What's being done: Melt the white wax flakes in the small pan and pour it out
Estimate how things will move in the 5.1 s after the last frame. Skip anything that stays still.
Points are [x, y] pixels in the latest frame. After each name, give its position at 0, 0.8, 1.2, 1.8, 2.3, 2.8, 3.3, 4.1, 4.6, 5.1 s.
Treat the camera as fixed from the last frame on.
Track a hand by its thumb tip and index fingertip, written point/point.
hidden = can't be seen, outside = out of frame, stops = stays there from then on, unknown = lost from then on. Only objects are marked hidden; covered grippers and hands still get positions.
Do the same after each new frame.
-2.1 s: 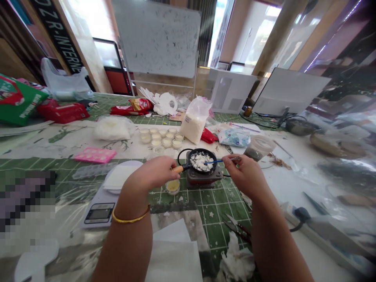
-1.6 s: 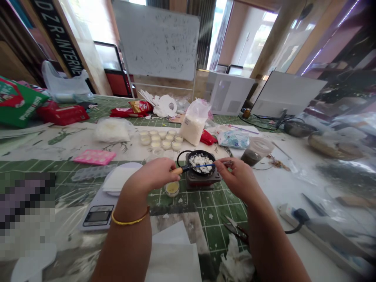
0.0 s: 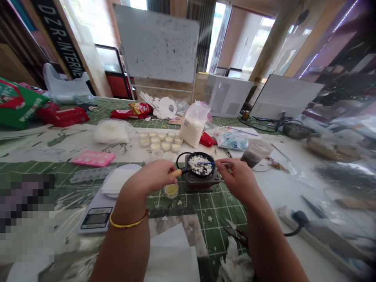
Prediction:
blue stirring spoon: [211, 163] [209, 160] [214, 157] [207, 160] [214, 156] [215, 161] [213, 165] [215, 166] [225, 168] [221, 167]
right hand: [220, 163]/[216, 164] [214, 162]/[209, 162] [220, 159]/[217, 157] [214, 162]/[210, 159] [220, 159]/[217, 157] [223, 161]/[220, 161] [223, 164]/[219, 166] [225, 166]/[222, 167] [231, 164]/[228, 166] [228, 165]/[226, 168]

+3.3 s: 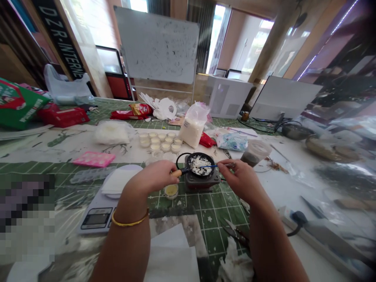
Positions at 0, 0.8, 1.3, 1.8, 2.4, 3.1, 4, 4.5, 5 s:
blue stirring spoon: [213, 166] [215, 167] [225, 168] [221, 168] [219, 163] [208, 161] [210, 165] [213, 168] [217, 166]
left hand: [181, 180]/[172, 181] [180, 180]/[172, 181] [180, 180]/[172, 182] [179, 180]/[172, 182] [180, 178]/[172, 182] [179, 178]/[172, 181] [184, 177]/[173, 182] [181, 177]/[172, 182] [178, 169]/[171, 175]
right hand: [223, 165]/[219, 166] [225, 166]/[221, 167] [230, 165]/[228, 167] [228, 166]/[225, 168] [225, 162]/[221, 161] [213, 162]/[209, 159] [216, 167]/[211, 165] [222, 168]/[217, 170] [225, 165]/[221, 166]

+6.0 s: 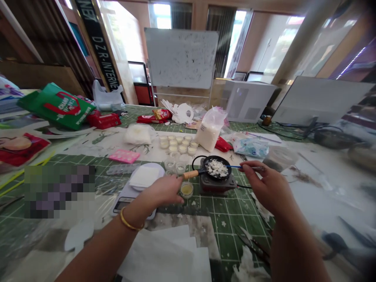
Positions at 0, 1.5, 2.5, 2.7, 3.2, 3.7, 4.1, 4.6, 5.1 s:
blue stirring spoon: [236, 167] [228, 168] stops
small glass cup of yellow wax: [186, 190] [159, 147] [164, 148] stops
empty small glass cup: [171, 168] [171, 168] [171, 168] [171, 168] [171, 172] [171, 178] stops
empty small glass cup: [180, 168] [180, 168] [180, 168] [180, 168] [180, 168] [180, 168] [181, 174] [182, 179] [182, 179]
empty small glass cup: hidden [185, 160] [185, 160] [185, 160] [185, 160] [185, 160] [185, 160] [184, 160] [183, 168]
left hand: [183, 202]/[182, 186] [159, 152]/[155, 148] [167, 150]/[164, 146] [173, 157]/[171, 153] [182, 164]/[175, 166] [182, 168]/[174, 171] [185, 173]/[187, 171] [182, 159]/[184, 157] [175, 167]/[182, 168]
right hand: [243, 168]/[240, 168] [234, 169]/[234, 169] [234, 167]/[232, 165] stops

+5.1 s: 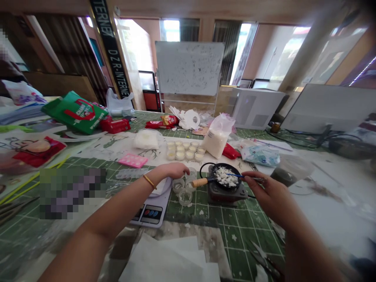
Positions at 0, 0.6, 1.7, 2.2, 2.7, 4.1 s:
blue stirring spoon: [241, 176] [238, 179] [243, 173] [236, 172] [233, 169] [241, 172]
left hand: [182, 173]/[189, 175] [185, 209]/[196, 196] [206, 163]/[199, 169] [204, 183]/[197, 180] [202, 187]/[197, 185] [203, 187]/[196, 186]
right hand: [246, 178]/[242, 176] [246, 178]/[242, 179] [250, 173]/[244, 171] [244, 171]/[238, 170] [240, 172]/[234, 169] [246, 173]/[240, 170]

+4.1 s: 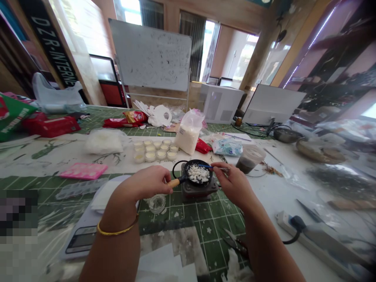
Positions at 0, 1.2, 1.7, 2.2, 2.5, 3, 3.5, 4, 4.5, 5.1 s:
blue stirring spoon: [210, 168] [218, 172] [214, 170] [213, 175] [213, 175] [206, 179] [205, 173] [204, 171] [210, 165] [202, 166]
left hand: [173, 190]/[166, 190] [178, 173]/[172, 171] unknown
right hand: [214, 168]/[209, 166] [223, 172]/[217, 172] [220, 170]/[217, 170] [221, 171]/[217, 174] [222, 172]/[218, 175] [215, 175]/[211, 175] [211, 174]/[207, 173] [210, 173]/[205, 170] [216, 168]/[211, 165] [207, 171]/[203, 166]

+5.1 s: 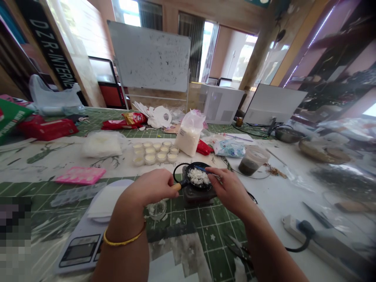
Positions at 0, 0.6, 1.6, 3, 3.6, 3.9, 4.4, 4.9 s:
blue stirring spoon: [205, 170] [199, 179] [221, 174] [214, 177] [212, 175] [211, 174] [218, 176] [218, 180]
right hand: [211, 176]/[206, 170] [210, 183]/[202, 177] [226, 174]/[221, 174] [223, 177]/[217, 177] [220, 177]/[214, 175] [218, 177]/[212, 174] [225, 177]/[219, 176] [227, 180]/[222, 180]

